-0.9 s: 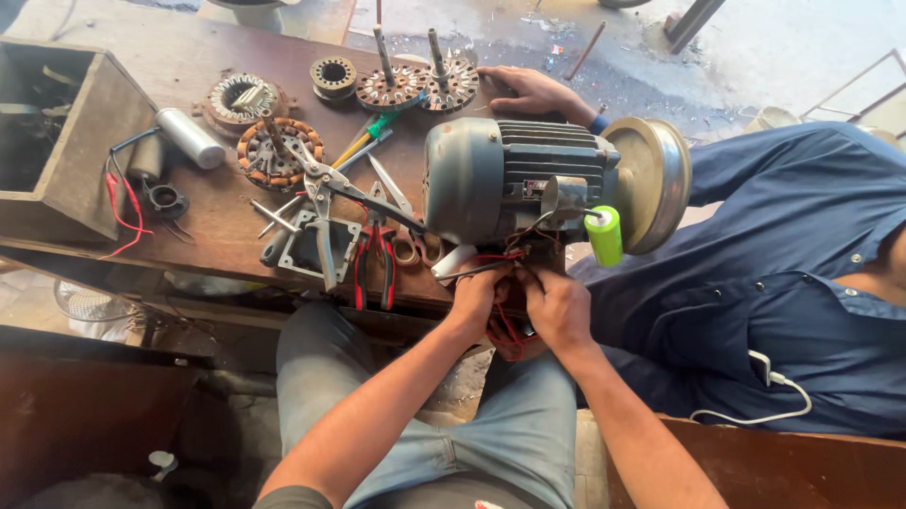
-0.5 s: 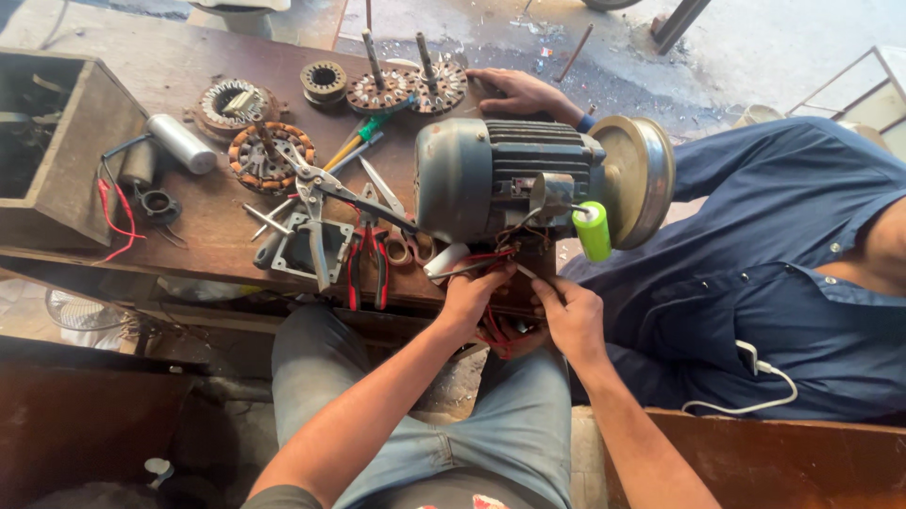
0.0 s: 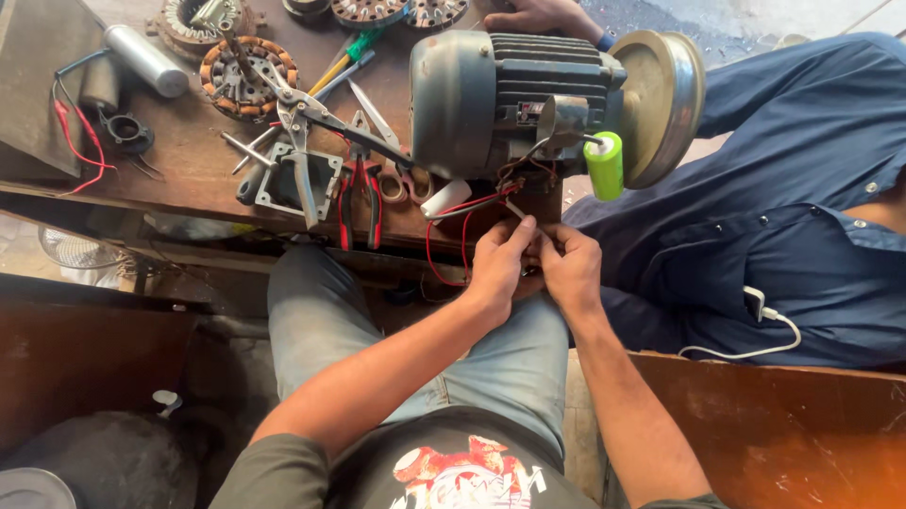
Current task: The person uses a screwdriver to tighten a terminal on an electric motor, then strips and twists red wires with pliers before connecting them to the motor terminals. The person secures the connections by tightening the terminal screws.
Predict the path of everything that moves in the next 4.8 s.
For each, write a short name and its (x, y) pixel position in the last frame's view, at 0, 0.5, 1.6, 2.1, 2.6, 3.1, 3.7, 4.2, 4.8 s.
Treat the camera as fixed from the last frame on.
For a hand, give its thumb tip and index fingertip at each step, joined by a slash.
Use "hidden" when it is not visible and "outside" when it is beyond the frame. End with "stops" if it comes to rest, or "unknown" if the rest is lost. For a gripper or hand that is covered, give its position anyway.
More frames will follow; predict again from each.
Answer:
red wire with white sleeve: (518, 212) (515, 208) (536, 218) (537, 213) (539, 215) (531, 217) (528, 217) (536, 213) (538, 213)
left hand: (528, 222)/(532, 235) (524, 209)/(529, 217) (526, 188)/(529, 208) (535, 205)/(541, 207) (533, 194)/(526, 196) (529, 206)/(529, 213) (531, 222)/(534, 230) (535, 212)/(538, 216) (525, 220)/(537, 222)
right hand: (536, 231)/(531, 233) (534, 230)/(529, 236) (541, 235)/(547, 239) (546, 229)/(551, 228) (546, 230)/(551, 229) (544, 238)/(544, 236) (545, 253)/(546, 246) (560, 245)/(563, 245) (565, 245)/(568, 239)

